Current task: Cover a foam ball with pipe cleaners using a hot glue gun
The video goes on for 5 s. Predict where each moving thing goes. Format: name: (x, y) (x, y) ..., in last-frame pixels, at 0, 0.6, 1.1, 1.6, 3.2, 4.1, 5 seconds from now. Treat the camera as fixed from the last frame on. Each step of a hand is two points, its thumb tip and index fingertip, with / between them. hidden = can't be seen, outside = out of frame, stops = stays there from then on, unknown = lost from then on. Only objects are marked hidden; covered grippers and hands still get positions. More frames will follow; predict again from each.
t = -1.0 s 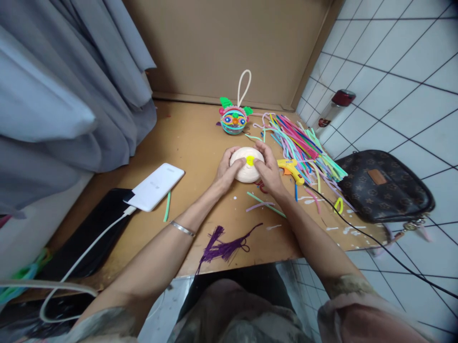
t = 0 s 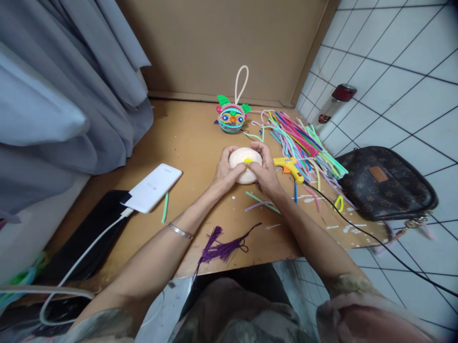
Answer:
left hand: (245, 165)/(238, 152) (244, 163)/(236, 152) (233, 147)/(236, 152) (240, 152)/(238, 148) (230, 147)/(234, 143) (246, 165)/(236, 144) (247, 165)/(237, 145)
right hand: (246, 165)/(248, 145) (254, 154)/(254, 144) (244, 166)/(253, 140) (259, 148)/(252, 137) (271, 137)/(257, 147) (249, 155)/(255, 143) (250, 154)/(254, 144)

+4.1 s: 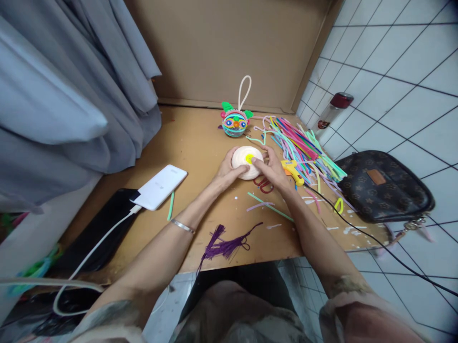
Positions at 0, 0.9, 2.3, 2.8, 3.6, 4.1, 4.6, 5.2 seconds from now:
clear ball half wrapped in cream pipe cleaners: (248, 162) (248, 162) (245, 160) (244, 160) (247, 156) (250, 165) (242, 170) (243, 154)
left hand: (248, 167)/(239, 147) (250, 167)/(239, 148) (252, 170)/(238, 148) (252, 170)/(238, 148) (244, 161)/(234, 133) (210, 141)/(225, 139) (238, 153)/(239, 152) (240, 157)/(236, 138)
right hand: (251, 158)/(257, 147) (252, 156)/(256, 147) (256, 163)/(246, 163) (252, 164)/(242, 157) (271, 141)/(262, 154) (281, 144)/(267, 154) (277, 144)/(261, 150) (248, 166)/(253, 146)

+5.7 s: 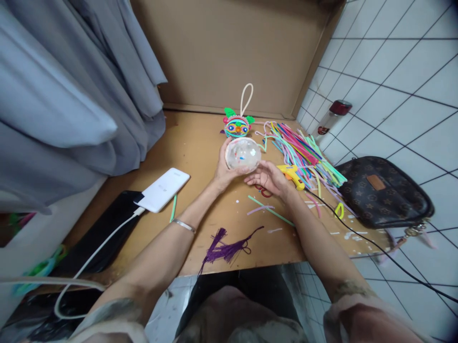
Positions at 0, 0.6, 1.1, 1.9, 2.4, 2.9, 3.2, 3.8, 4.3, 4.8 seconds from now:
left hand: (251, 169)/(234, 137) (249, 178)/(242, 153) (244, 174)/(236, 151) (244, 170)/(234, 150) (247, 169)/(236, 153) (246, 170)/(234, 151) stops
right hand: (256, 159)/(248, 166) (248, 169)/(250, 153) unknown

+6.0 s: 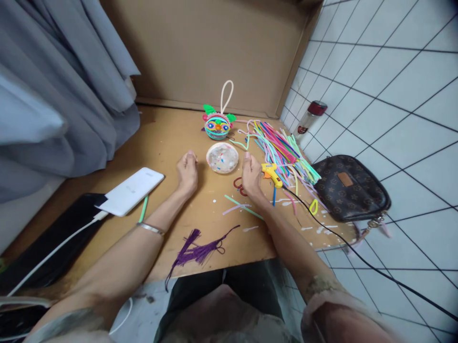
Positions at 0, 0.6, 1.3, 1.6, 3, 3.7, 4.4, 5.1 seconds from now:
left hand: (190, 147)/(193, 164) (195, 148)/(194, 164) (195, 147)/(196, 164) (195, 148)/(196, 164) (205, 151)/(208, 151) (210, 155)/(207, 154) (211, 158)/(211, 160) (204, 154)/(204, 157)
right hand: (246, 151)/(238, 165) (254, 146)/(248, 147) (265, 154)/(267, 152) (273, 133)/(275, 136) (234, 151)/(238, 155) (234, 154)/(237, 158) (235, 153)/(238, 159) (262, 157)/(276, 138)

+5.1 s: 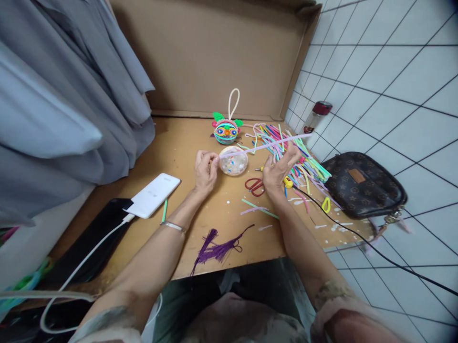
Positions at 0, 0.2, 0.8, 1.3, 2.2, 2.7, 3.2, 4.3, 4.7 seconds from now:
long lilac pipe cleaner: (263, 147) (266, 150) (267, 153) (265, 155) (256, 136) (246, 137) (246, 138) (237, 152) (225, 174)
left hand: (218, 158)/(217, 161) (219, 159)/(219, 163) (219, 161)/(218, 164) (217, 162)/(218, 164) (224, 159)/(222, 164) (232, 163)/(225, 169) (233, 167)/(226, 173) (231, 169)/(224, 172) (226, 165)/(220, 170)
right hand: (271, 159)/(285, 139) (279, 153)/(301, 137) (282, 151)/(295, 141) (280, 155)/(287, 148) (263, 149)/(263, 157) (246, 155)/(252, 158) (240, 157)/(248, 160) (233, 169)/(228, 153) (224, 177)/(221, 171)

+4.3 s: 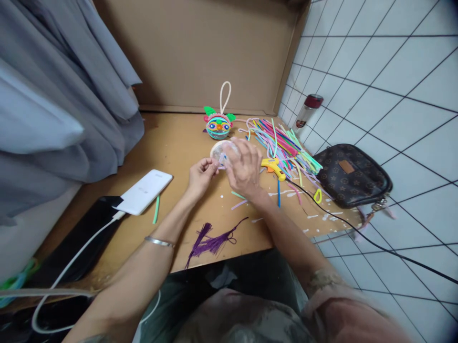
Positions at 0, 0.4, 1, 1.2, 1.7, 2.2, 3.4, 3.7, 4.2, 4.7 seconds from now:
long lilac pipe cleaner: (229, 145) (218, 168) (229, 201) (230, 199) (227, 198) (222, 196) (224, 200) (234, 198) (234, 200) (232, 202)
yellow hot glue gun: (273, 167) (273, 167) (273, 167) (273, 167) (273, 167) (273, 167) (259, 152) (255, 152) (252, 154) (255, 152)
left hand: (223, 162)/(217, 167) (218, 158)/(213, 164) (219, 158)/(215, 163) (223, 159)/(218, 160) (224, 160)/(221, 167) (222, 159)/(220, 166) (231, 165)/(226, 165) (232, 166)/(228, 166) stops
right hand: (225, 162)/(220, 146) (217, 171)/(214, 165) (213, 174)/(222, 181) (218, 168)/(224, 177) (219, 164)/(226, 177) (218, 168)/(222, 180) (259, 159)/(268, 157) (255, 160)/(265, 159) (251, 162)/(261, 161) (254, 160)/(265, 159)

